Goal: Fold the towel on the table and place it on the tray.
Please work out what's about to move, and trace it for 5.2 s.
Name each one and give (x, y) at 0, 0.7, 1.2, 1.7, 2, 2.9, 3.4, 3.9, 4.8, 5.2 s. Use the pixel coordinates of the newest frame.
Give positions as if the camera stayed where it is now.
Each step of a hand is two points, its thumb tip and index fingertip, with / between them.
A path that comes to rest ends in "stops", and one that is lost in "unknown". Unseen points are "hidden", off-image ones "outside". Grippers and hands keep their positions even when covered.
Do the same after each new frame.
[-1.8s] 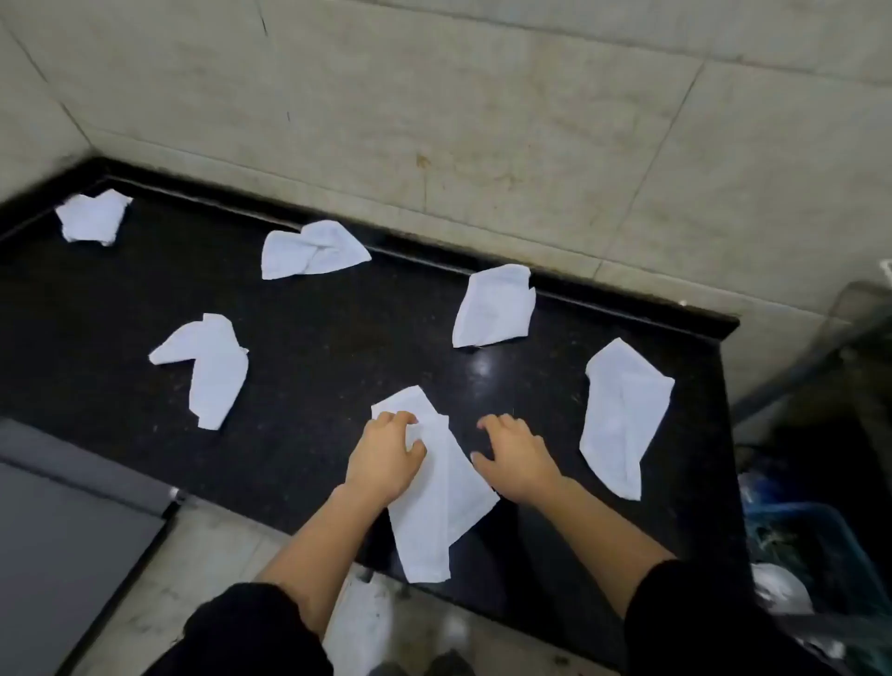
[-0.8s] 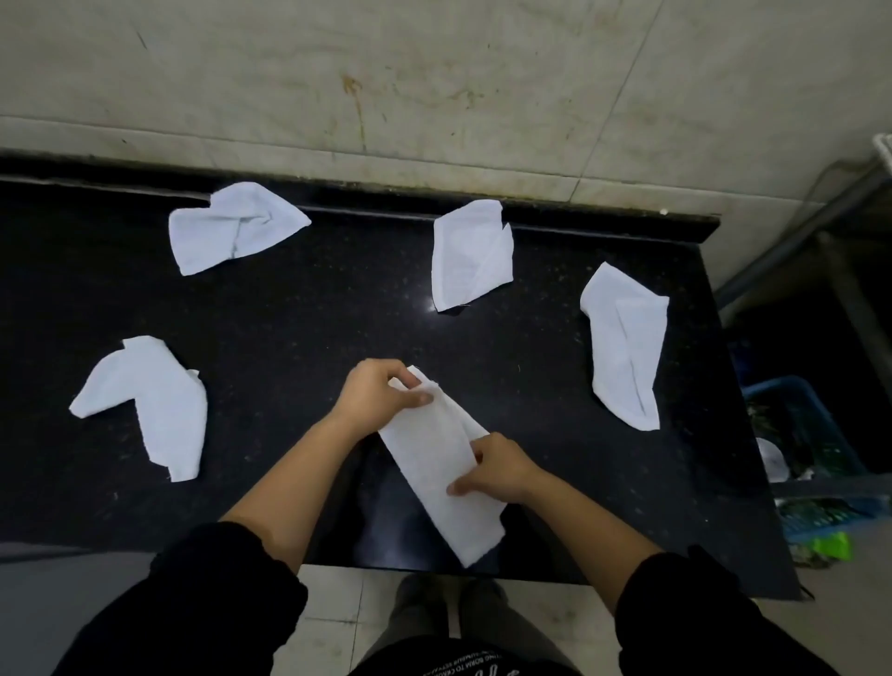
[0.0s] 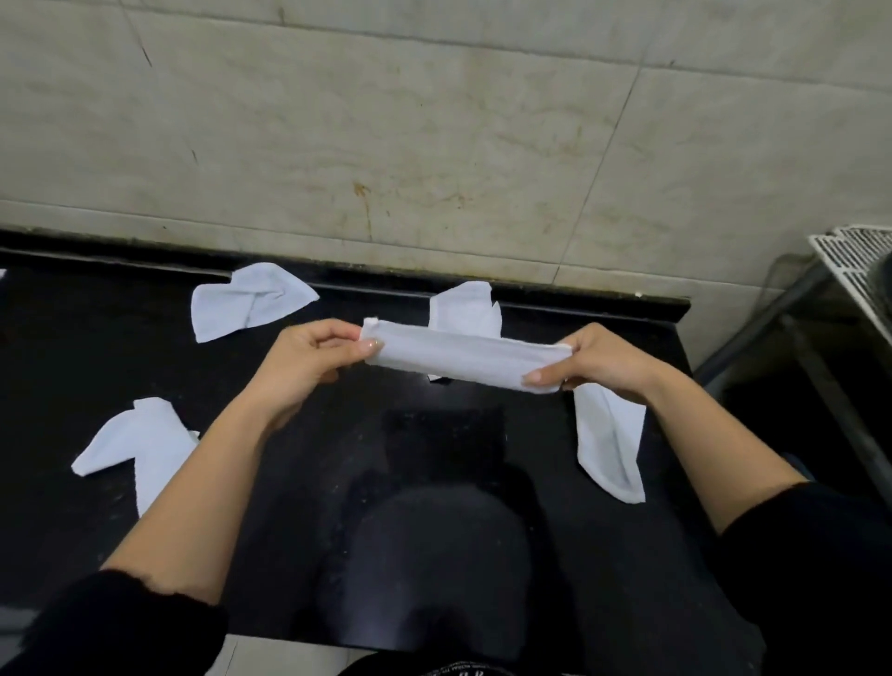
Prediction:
white towel: (464, 357) (456, 476) (458, 471) (459, 471) (458, 477) (454, 479) (456, 480) (435, 478) (408, 472) (415, 479)
left hand: (378, 343)/(375, 342) (389, 466)/(385, 471) (392, 453)/(385, 459) (408, 499)/(392, 492) (399, 505)/(390, 495) (392, 506)/(384, 481) (393, 506)/(384, 481) (382, 493)/(376, 481) (365, 486)/(373, 483) (387, 493)/(375, 480)
right hand: (529, 383)/(539, 382) (520, 451)/(528, 468) (518, 446)/(533, 461) (515, 502)/(549, 495) (522, 511)/(545, 509) (519, 489)/(539, 486) (528, 488)/(536, 493) (486, 469)/(491, 461) (398, 489)/(393, 480) (458, 477)/(463, 474)

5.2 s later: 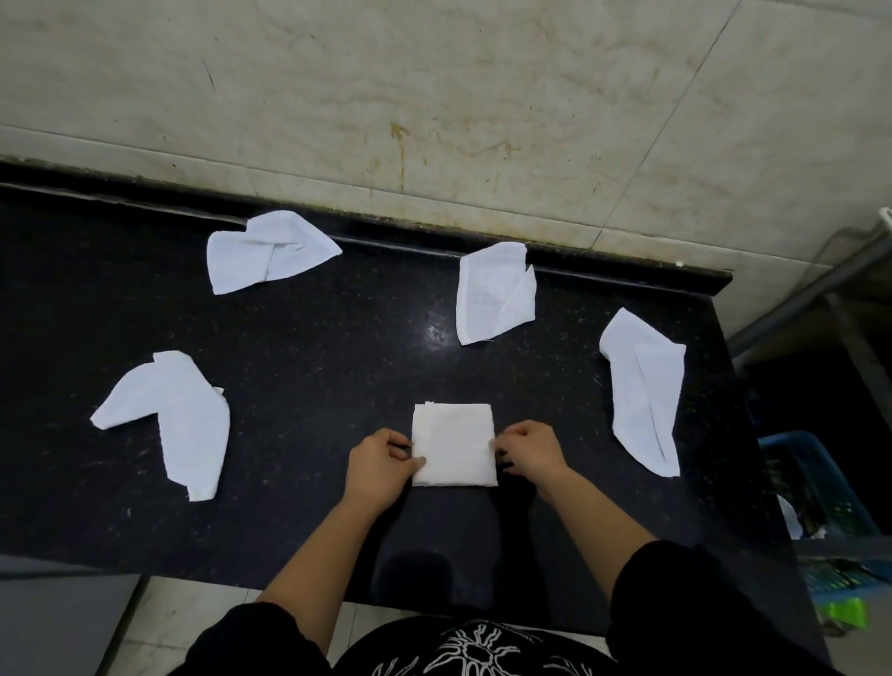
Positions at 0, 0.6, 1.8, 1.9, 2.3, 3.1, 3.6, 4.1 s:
white towel: (454, 445) (456, 412) outside outside outside outside outside outside
left hand: (423, 457)/(409, 444) (433, 396)/(448, 433) outside outside outside outside outside outside
right hand: (494, 444)/(498, 441) (465, 395)/(462, 387) outside outside outside outside outside outside

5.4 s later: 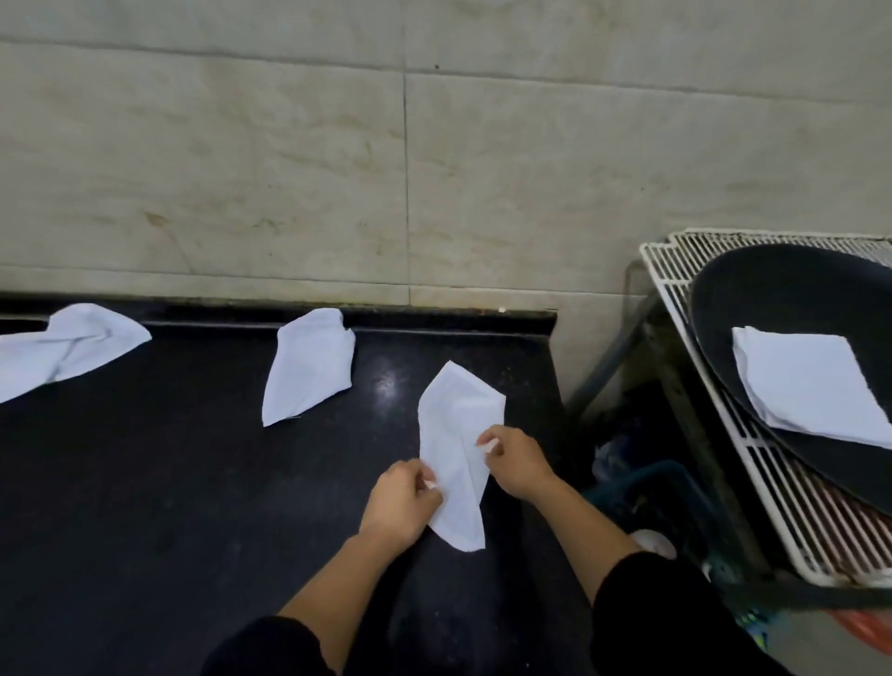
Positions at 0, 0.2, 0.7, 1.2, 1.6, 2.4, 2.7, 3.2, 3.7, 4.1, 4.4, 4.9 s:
white towel: (459, 446) (456, 447) (451, 432) (379, 466) (255, 448) (196, 533) (215, 546) (230, 531) (219, 531) stops
left hand: (431, 490)/(433, 485) (460, 498)/(454, 502) (449, 501)/(448, 500) (292, 476)/(287, 487) (114, 429)/(99, 448) (37, 573)/(44, 588) (80, 574)/(97, 570) (111, 526)/(111, 520) (115, 546)/(100, 534) (115, 582)/(102, 571) (118, 583)/(102, 573) (98, 575)/(99, 568)
right hand: (494, 454)/(480, 451) (483, 441)/(457, 431) (478, 444)/(468, 442) (404, 427)/(406, 422) (276, 399)/(278, 395) (248, 518)/(258, 510) (259, 524)/(270, 526) (282, 477)/(288, 487) (257, 513)/(300, 508) (268, 541)/(306, 528) (265, 547)/(304, 535) (272, 515)/(276, 518)

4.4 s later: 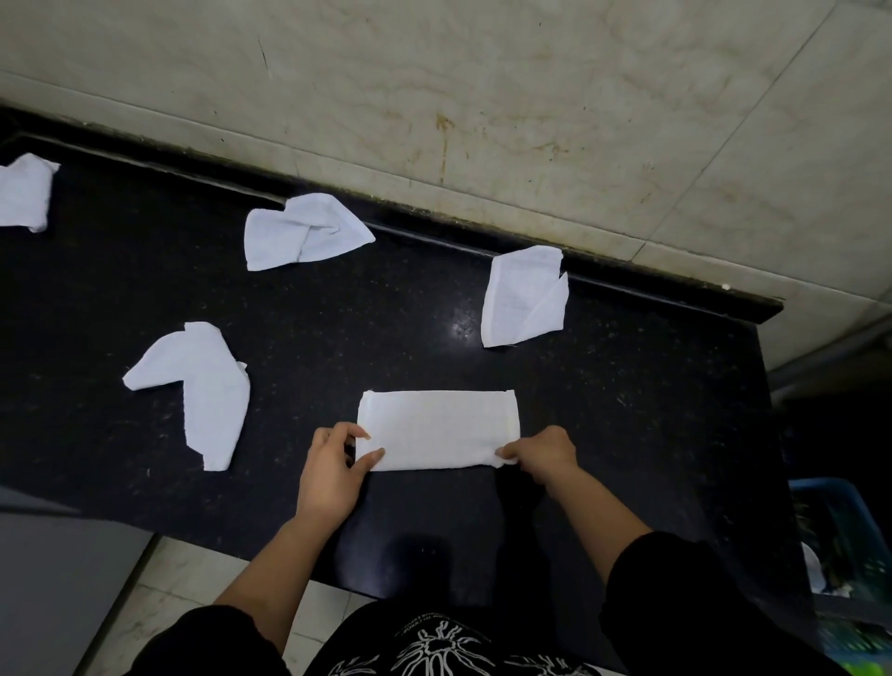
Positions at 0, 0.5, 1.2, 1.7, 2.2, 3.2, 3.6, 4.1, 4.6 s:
white towel: (438, 429) (438, 427) (392, 425) (388, 428) (395, 427) (395, 430) (396, 430) (398, 399) (548, 367)
left hand: (380, 449)/(368, 437) (366, 438)/(364, 432) (364, 436)/(357, 425) (359, 422)/(356, 425) (367, 434)/(354, 421) (367, 433)/(355, 422) (366, 435)/(355, 424) (381, 404)/(392, 414) (511, 364)/(521, 357)
right hand: (495, 453)/(520, 452) (507, 428)/(512, 431) (386, 427)/(391, 428) (399, 415)/(395, 412) (417, 452)/(439, 455) (415, 456)/(439, 463) (411, 422)/(427, 430) (397, 390)/(417, 386) (568, 348)/(560, 344)

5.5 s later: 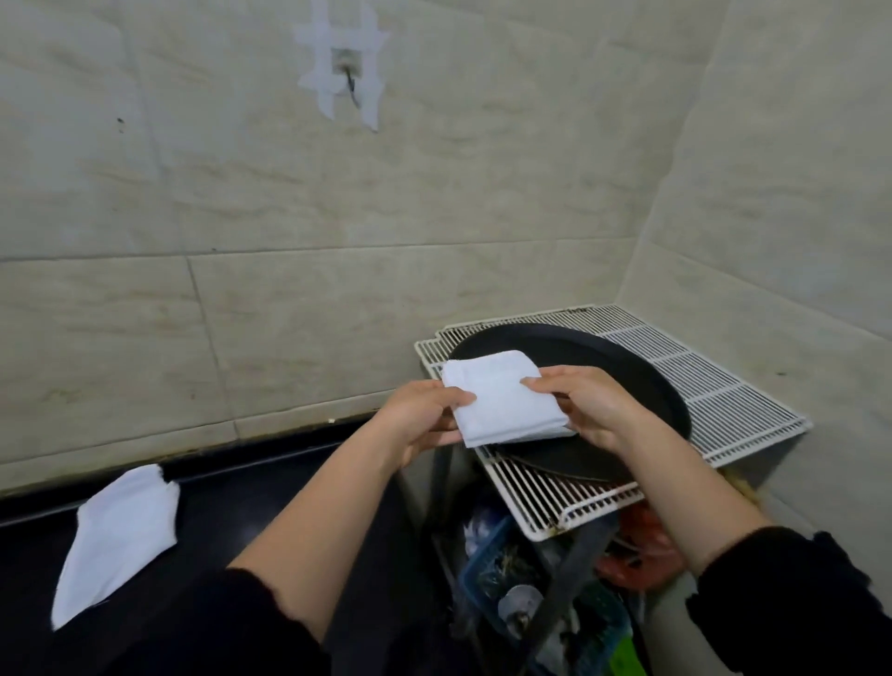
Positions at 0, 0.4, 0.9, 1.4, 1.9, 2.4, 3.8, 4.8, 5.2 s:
white towel: (502, 397) (549, 391) (542, 400) (521, 409) (521, 409) hidden hidden hidden hidden
white towel: (117, 539) (117, 539) (117, 539) (117, 539) (117, 539) (132, 524) (141, 534) outside outside
left hand: (472, 399)/(472, 394) (514, 393)/(506, 394) (511, 400)/(493, 394) (423, 369)/(423, 361) (201, 464)/(218, 448) (16, 608)/(43, 587) outside/(0, 548) outside outside
right hand: (522, 387)/(517, 381) (559, 382)/(558, 379) (552, 400)/(558, 396) (486, 363)/(495, 351) (290, 432)/(295, 415) (151, 551)/(166, 533) (143, 500)/(155, 500) (146, 671)/(152, 669) (138, 662)/(158, 656)

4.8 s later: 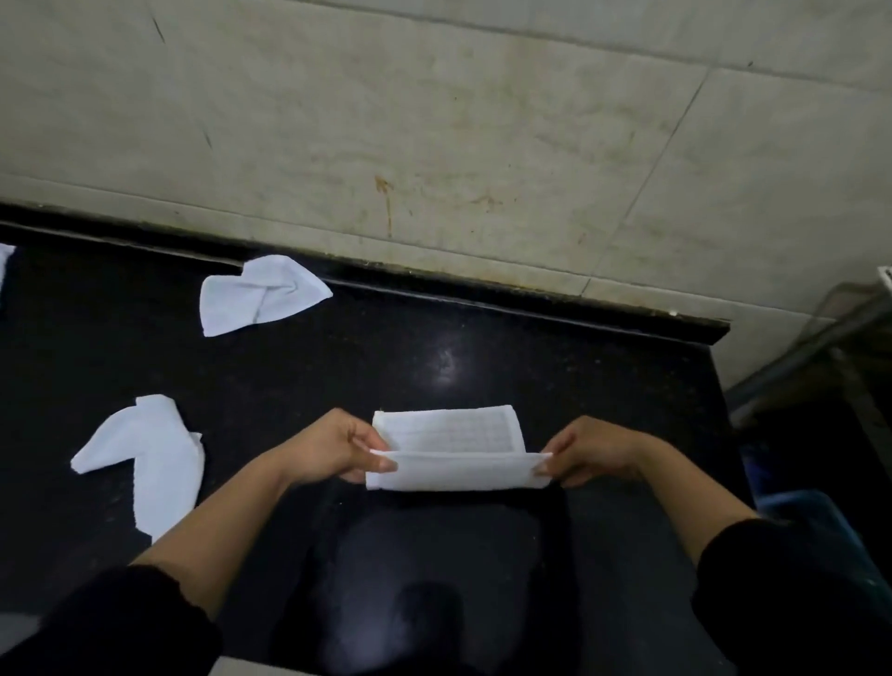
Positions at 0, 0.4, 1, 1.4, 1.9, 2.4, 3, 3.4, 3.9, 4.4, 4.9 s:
white towel: (453, 450) (450, 459) (448, 452) (448, 449) (446, 446) (445, 447) (437, 447) (408, 443) (410, 442) (416, 449) (409, 433)
left hand: (394, 471)/(388, 467) (385, 471)/(384, 467) (383, 413)/(372, 419) (387, 426)/(361, 426) (384, 467)/(363, 467) (385, 470)/(363, 470) (380, 467)/(368, 475) (380, 467)/(369, 475) (373, 469)/(369, 477) (376, 464)/(368, 451) (385, 438)/(393, 441)
right hand: (538, 475)/(534, 473) (517, 458)/(527, 461) (507, 412)/(516, 423) (515, 422)/(532, 432) (500, 466)/(525, 486) (510, 453)/(517, 459) (490, 425)/(496, 429) (405, 447)/(408, 439) (392, 451)/(393, 458) (439, 441)/(443, 438) (409, 410)/(407, 396)

